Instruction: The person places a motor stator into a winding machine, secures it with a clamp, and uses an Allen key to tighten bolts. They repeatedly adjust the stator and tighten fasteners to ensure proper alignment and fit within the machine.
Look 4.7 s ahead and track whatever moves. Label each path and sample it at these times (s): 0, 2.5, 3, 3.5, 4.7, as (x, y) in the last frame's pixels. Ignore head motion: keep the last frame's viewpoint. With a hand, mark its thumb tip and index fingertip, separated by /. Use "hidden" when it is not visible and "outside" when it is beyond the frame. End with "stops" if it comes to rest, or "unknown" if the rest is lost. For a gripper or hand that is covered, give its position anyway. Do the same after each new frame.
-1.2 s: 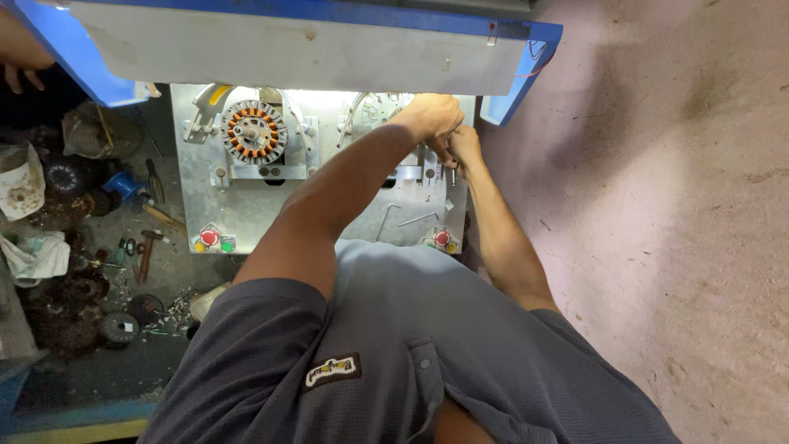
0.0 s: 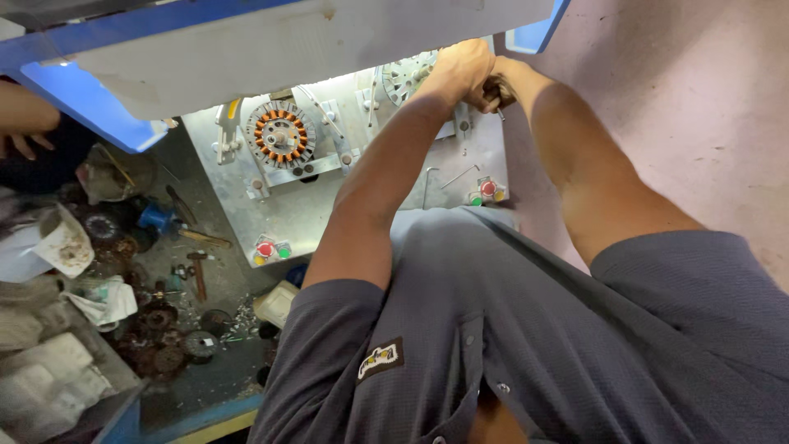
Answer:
left hand: (481, 111)/(475, 77) (428, 173)/(429, 166) (436, 159)/(433, 153) (408, 157)/(403, 155) (435, 162)/(433, 161)

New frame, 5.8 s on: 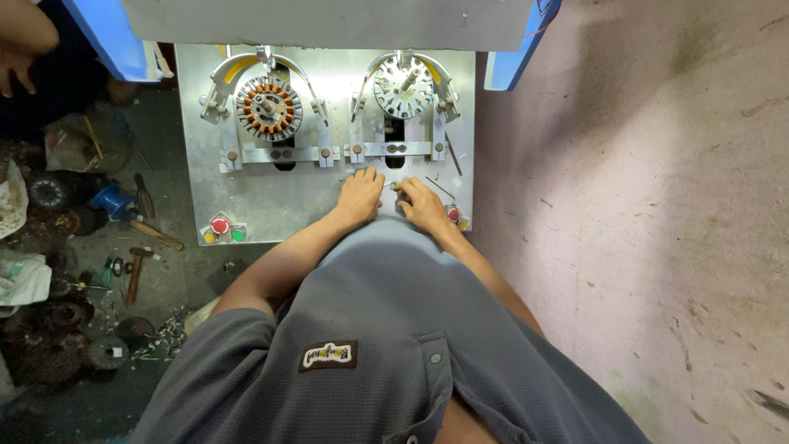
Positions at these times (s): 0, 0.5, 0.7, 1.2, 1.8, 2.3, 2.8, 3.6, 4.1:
silver L-shaped Allen key: (388, 184) (387, 191) (386, 194) (429, 147) (418, 131) (415, 133) (409, 141) stops
left hand: (381, 203)/(377, 187) (373, 196)/(376, 187) (381, 197)/(376, 189) (416, 124)/(416, 120) (396, 108)/(401, 106) (393, 107)/(396, 107) (395, 107)/(398, 111) (390, 106)/(394, 106) (388, 105)/(393, 108)
right hand: (399, 202)/(395, 188) (394, 192)/(394, 185) (400, 196)/(403, 190) (428, 161)/(433, 152) (415, 146)/(423, 138) (426, 130)/(418, 141) (417, 140)/(409, 150) (410, 137)/(403, 142) (407, 141)/(410, 155)

